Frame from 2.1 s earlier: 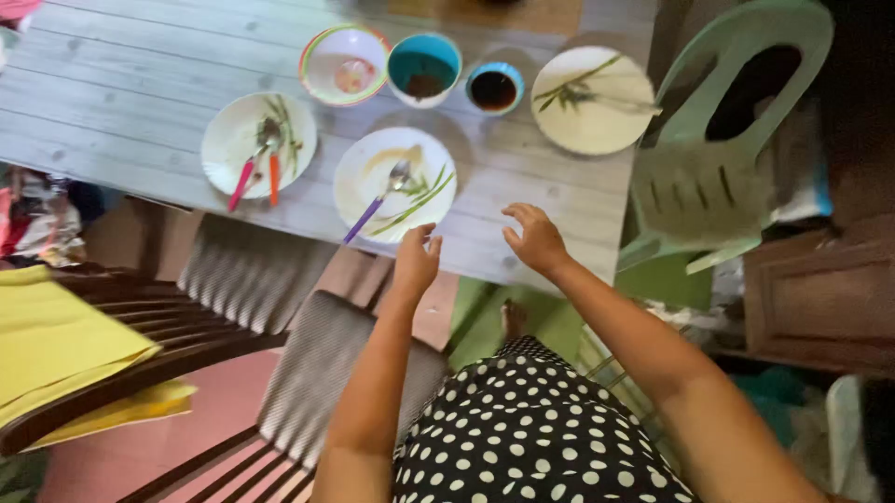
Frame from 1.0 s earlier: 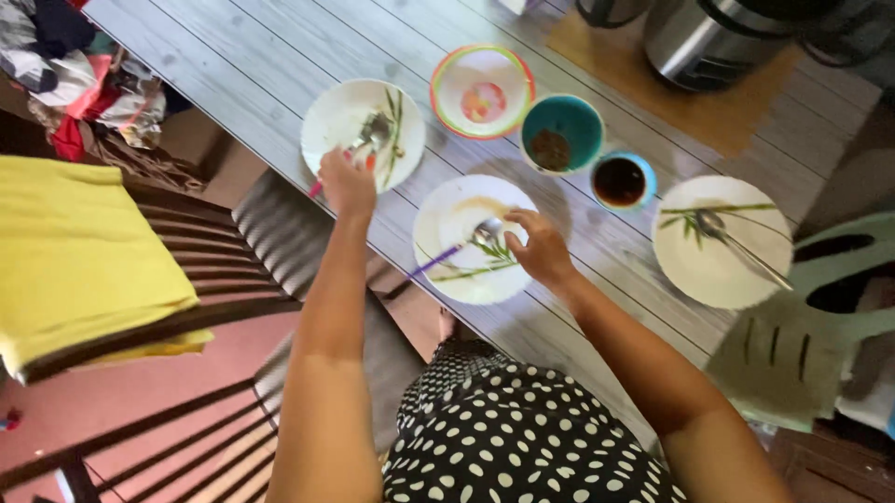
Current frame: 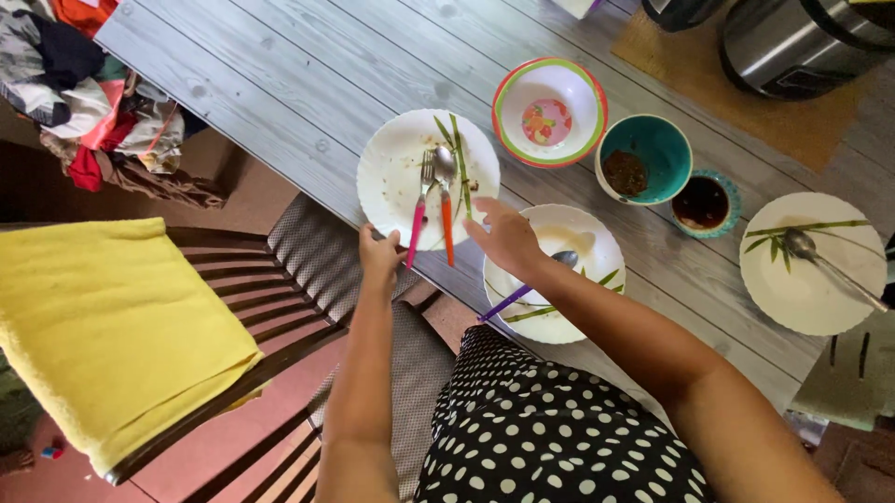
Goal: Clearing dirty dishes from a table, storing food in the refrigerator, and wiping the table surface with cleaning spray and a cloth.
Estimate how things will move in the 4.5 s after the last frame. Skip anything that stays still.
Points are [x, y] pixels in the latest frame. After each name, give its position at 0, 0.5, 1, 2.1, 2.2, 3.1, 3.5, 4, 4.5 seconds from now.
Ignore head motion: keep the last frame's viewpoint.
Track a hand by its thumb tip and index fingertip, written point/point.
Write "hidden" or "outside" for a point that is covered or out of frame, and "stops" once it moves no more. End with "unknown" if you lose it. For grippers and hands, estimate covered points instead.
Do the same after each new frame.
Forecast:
white plate with bamboo pattern: [428, 180] [510, 197] [636, 274] [676, 325] [678, 327] [686, 331] stops
white plate with bamboo pattern: [554, 274] [554, 274] [554, 274] [554, 274] [554, 274] [554, 274] [543, 258] [517, 243] [614, 294]
pink-handled fork and orange-handled spoon: [435, 200] [519, 198] [642, 278] [704, 318] [695, 310] [595, 276] [644, 307] [702, 312] [780, 331]
purple-handled spoon: [526, 288] [526, 288] [526, 288] [526, 288] [526, 288] [585, 302] [654, 321] [714, 328] [786, 346]
left hand: [398, 232]/[381, 221] [473, 258]/[454, 246] [570, 302]/[556, 279] [619, 340]/[598, 321] [620, 342]/[599, 325] [586, 314]/[575, 294] [487, 274]/[476, 267] [462, 263]/[452, 251] [561, 281]/[557, 269]
right hand: [465, 223]/[475, 200] [502, 246]/[539, 203] [644, 325]/[664, 301] [715, 352]/[727, 336] [704, 345]/[717, 320] [590, 291]/[585, 288] [629, 314]/[634, 313] [687, 334]/[698, 320] [755, 349]/[768, 352]

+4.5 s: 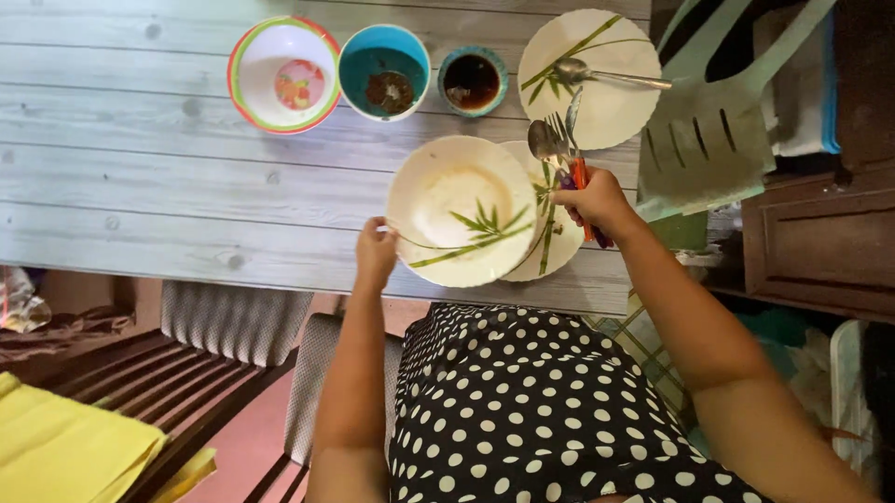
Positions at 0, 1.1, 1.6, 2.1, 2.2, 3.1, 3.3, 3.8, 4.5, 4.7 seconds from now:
white plate with bamboo pattern: [461, 211] [505, 216] [505, 216] [505, 216] [505, 216] hidden hidden hidden hidden hidden
white plate with bamboo pattern: [589, 78] [589, 78] [580, 63] [559, 92] [542, 122] [515, 212] stops
pink-handled fork and orange-handled spoon: [575, 168] [581, 73] [597, 70] [586, 93] [575, 121] [516, 207] [517, 204] [513, 202] [525, 187] [550, 185]
white bowl with orange and green rim: [285, 75] [285, 75] [285, 75] [285, 75] [285, 75] [285, 75] [285, 75] [295, 84] [393, 209] [462, 207]
left hand: [395, 229]/[389, 220] [509, 114]/[504, 116] [520, 104]/[514, 97] [484, 121]/[481, 105] [469, 144]/[465, 128] [446, 206]/[441, 187] [407, 162]/[403, 167] [315, 124]/[311, 126] [355, 251]/[355, 243] [410, 232]/[412, 226]
right hand: [552, 197]/[565, 193] [586, 88]/[595, 89] [615, 88]/[611, 79] [590, 121]/[601, 105] [583, 146]/[591, 127] [528, 229]/[529, 205] [526, 226]/[528, 203] [519, 226]/[524, 201] [528, 214]/[537, 189] [550, 209]/[560, 183]

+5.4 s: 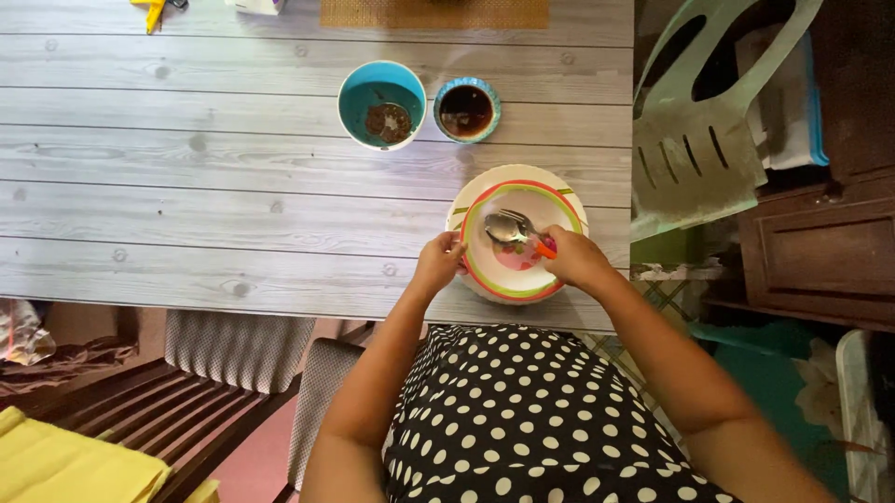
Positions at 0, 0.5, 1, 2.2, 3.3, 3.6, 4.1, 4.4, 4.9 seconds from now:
white plate with bamboo pattern: [517, 232] [517, 232] [517, 232] [517, 232] [517, 232] [517, 232] [506, 223] [520, 229] [640, 322]
pink-handled fork and orange-handled spoon: [533, 240] [532, 246] [536, 249] [554, 217] [522, 242] [530, 243] [520, 249] [522, 263] [594, 339]
purple-handled spoon: hidden hidden hidden hidden hidden [538, 253] [526, 263] [523, 277] [585, 351]
white bowl with orange and green rim: [520, 240] [519, 234] [519, 234] [519, 234] [519, 234] [519, 234] [510, 232] [521, 240] [636, 332]
small blue patterned sauce bowl: [466, 110] [466, 110] [473, 113] [499, 220] [511, 236] [511, 236] [502, 235] [511, 240] [615, 319]
left hand: [465, 242]/[466, 238] [457, 147]/[448, 142] [455, 135]/[444, 133] [464, 219]/[460, 217] [471, 228]/[448, 212] [462, 224]/[434, 215] [458, 205]/[442, 212] [478, 194]/[455, 184] [618, 257]/[597, 231]
right hand: [549, 263]/[544, 234] [540, 255]/[539, 234] [541, 253]/[542, 233] [568, 239]/[572, 213] [537, 238]/[544, 219] [575, 196]/[582, 186] [564, 220]/[565, 225] [574, 249]/[574, 253] [661, 373]/[670, 366]

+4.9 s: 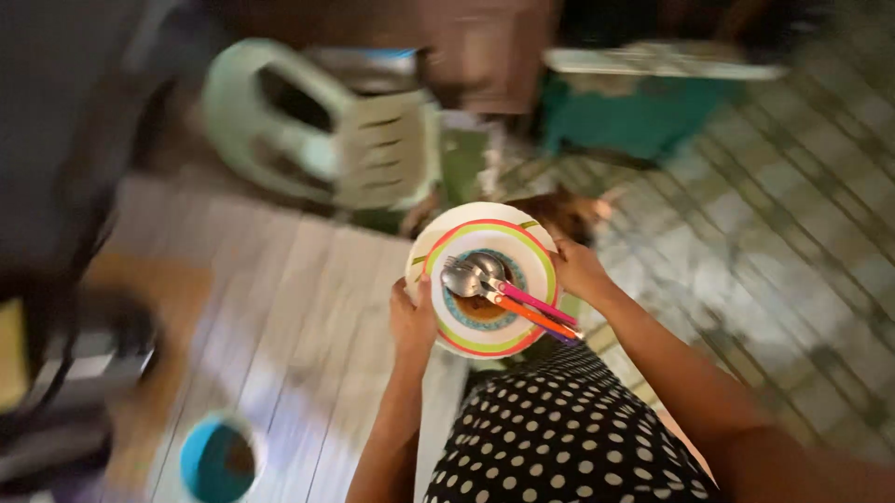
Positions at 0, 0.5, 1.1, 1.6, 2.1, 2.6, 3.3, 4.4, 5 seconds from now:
white plate with bamboo pattern: [482, 278] [735, 230] outside outside outside outside outside outside outside
pink-handled fork and orange-handled spoon: [509, 298] [710, 269] outside outside outside outside outside outside outside
purple-handled spoon: [519, 309] [714, 285] outside outside outside outside outside outside outside
white bowl with orange and green rim: [489, 288] [735, 241] outside outside outside outside outside outside outside
small blue patterned sauce bowl: [482, 291] [712, 243] outside outside outside outside outside outside outside
left hand: [425, 277]/[405, 281] [679, 189]/[645, 181] outside outside outside outside outside outside outside
right hand: [546, 252]/[543, 238] [791, 261]/[785, 265] outside outside outside outside outside outside outside

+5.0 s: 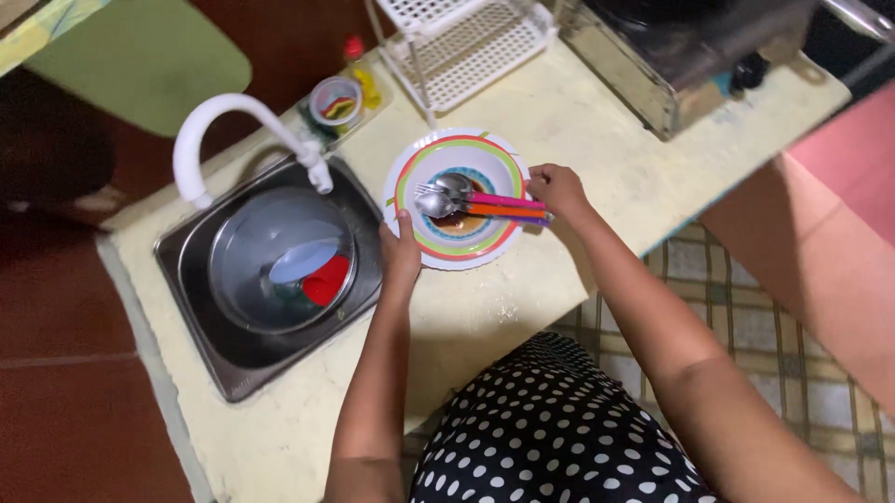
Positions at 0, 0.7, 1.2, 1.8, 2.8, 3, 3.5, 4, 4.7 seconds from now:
purple-handled spoon: [488, 214] [519, 230] hidden hidden hidden hidden hidden hidden hidden
left hand: [402, 210]/[387, 217] [522, 268]/[484, 235] [842, 401]/[844, 388] outside outside outside outside outside outside
right hand: [528, 184]/[530, 175] [611, 252]/[611, 239] [867, 392]/[862, 376] outside outside outside outside outside outside

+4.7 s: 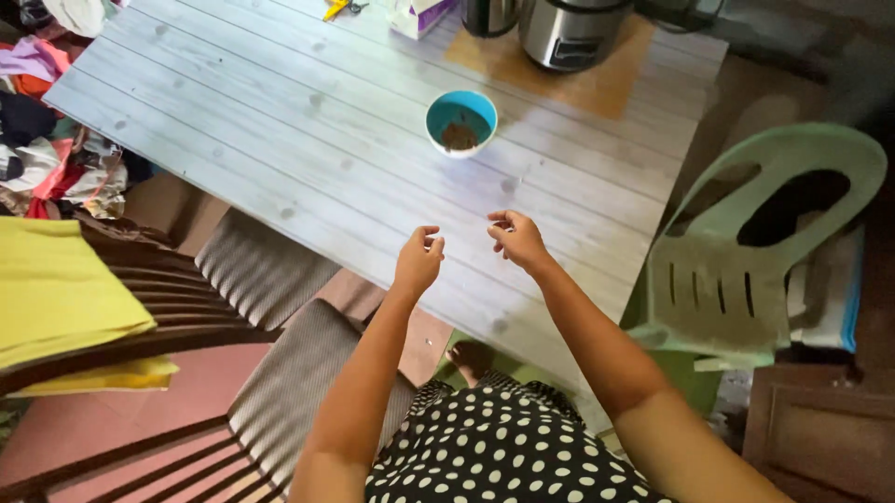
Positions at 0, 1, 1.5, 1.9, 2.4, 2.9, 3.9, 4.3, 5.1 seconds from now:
turquoise bowl with leftovers: [461, 123] [464, 122] [445, 174] [423, 236] [392, 355] [339, 499] outside outside outside
left hand: [440, 239]/[435, 229] [434, 139]/[435, 152] [402, 171]/[411, 179] [387, 232]/[404, 227] [348, 367]/[372, 345] outside outside outside outside
right hand: [490, 229]/[488, 217] [480, 136]/[486, 130] [473, 183]/[475, 176] [455, 239]/[451, 226] [426, 336]/[414, 313] [345, 442]/[357, 431] outside outside outside

